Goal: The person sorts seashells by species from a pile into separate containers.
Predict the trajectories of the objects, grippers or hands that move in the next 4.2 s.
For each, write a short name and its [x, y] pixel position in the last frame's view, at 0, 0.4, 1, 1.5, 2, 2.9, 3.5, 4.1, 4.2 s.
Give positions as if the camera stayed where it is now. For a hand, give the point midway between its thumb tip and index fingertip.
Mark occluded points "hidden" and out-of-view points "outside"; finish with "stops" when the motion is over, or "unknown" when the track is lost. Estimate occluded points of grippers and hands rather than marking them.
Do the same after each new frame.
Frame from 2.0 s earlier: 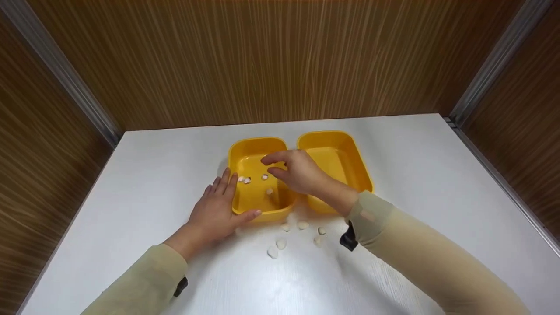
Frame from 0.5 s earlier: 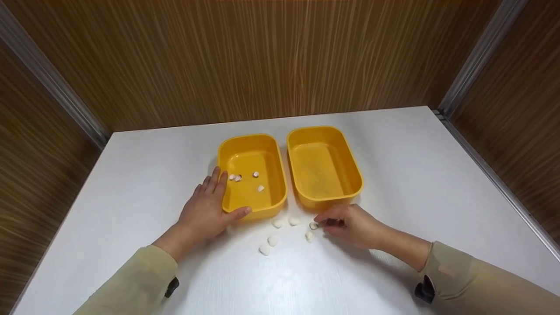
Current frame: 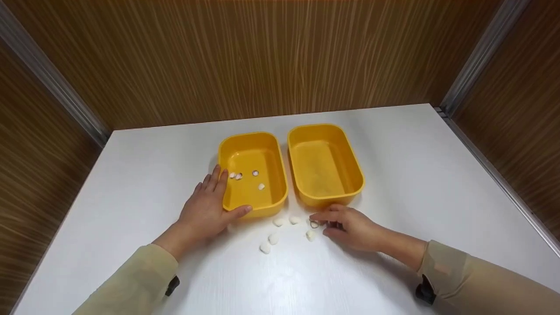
small white seashell with dark markings: [314, 224] [314, 225] [318, 228] [319, 229] [320, 231] [323, 231] [326, 228] [319, 218] [315, 213]
right hand: [323, 224] [320, 224] [321, 227] [323, 228] [325, 229] [326, 231] [328, 227] [323, 218] [319, 214]

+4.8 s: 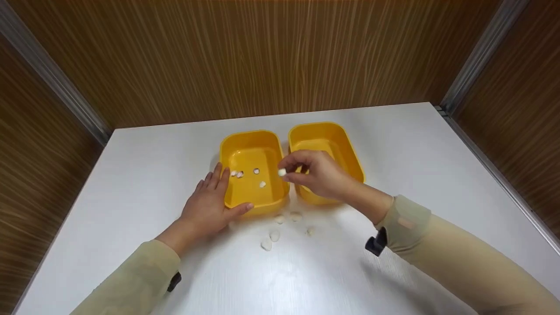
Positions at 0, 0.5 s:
small white seashell with dark markings: [282, 172] [265, 164]
right hand: [286, 173] [269, 163]

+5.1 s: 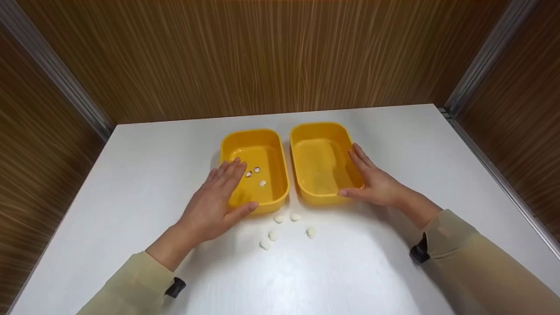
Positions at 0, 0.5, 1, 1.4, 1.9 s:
left hand: [256, 182] [277, 222] [273, 238] stops

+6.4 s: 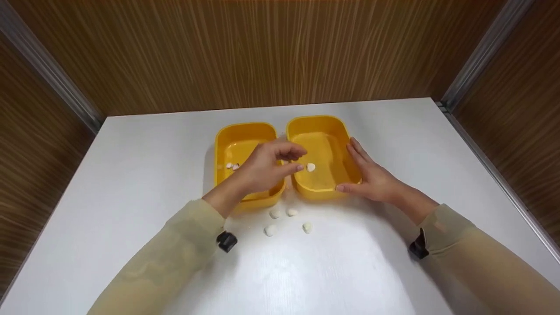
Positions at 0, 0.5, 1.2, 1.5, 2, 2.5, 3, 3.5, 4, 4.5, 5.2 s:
white clam shell: [270, 230] [270, 230] [270, 230] [270, 230] [270, 230] [270, 230] [269, 232] [269, 230] [270, 230] [274, 228] [298, 160]
left hand: [310, 159] [296, 210] [273, 231] [274, 232] [276, 229] [276, 230] [276, 232] [274, 230] [276, 229] [280, 228] [305, 161]

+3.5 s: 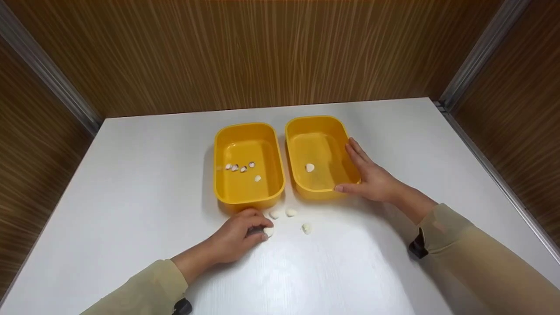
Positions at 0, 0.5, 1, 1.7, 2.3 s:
white clam shell: [269, 231] [269, 231] [273, 229] [298, 161] [318, 146]
left hand: [274, 230] [275, 230] [279, 229] [305, 162] [325, 145]

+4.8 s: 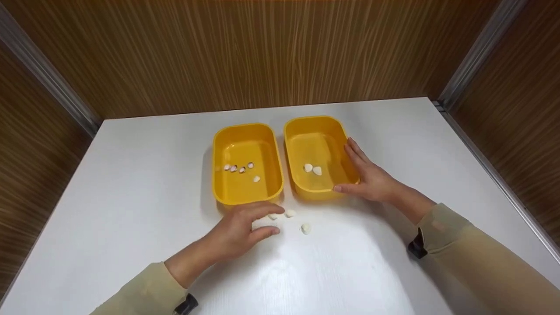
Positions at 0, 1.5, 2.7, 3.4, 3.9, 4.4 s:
white clam shell: [273, 216] [274, 233] [271, 237] [280, 211] [300, 171] hidden
left hand: [286, 220] [278, 229] [277, 236] [286, 211] [306, 171] unknown

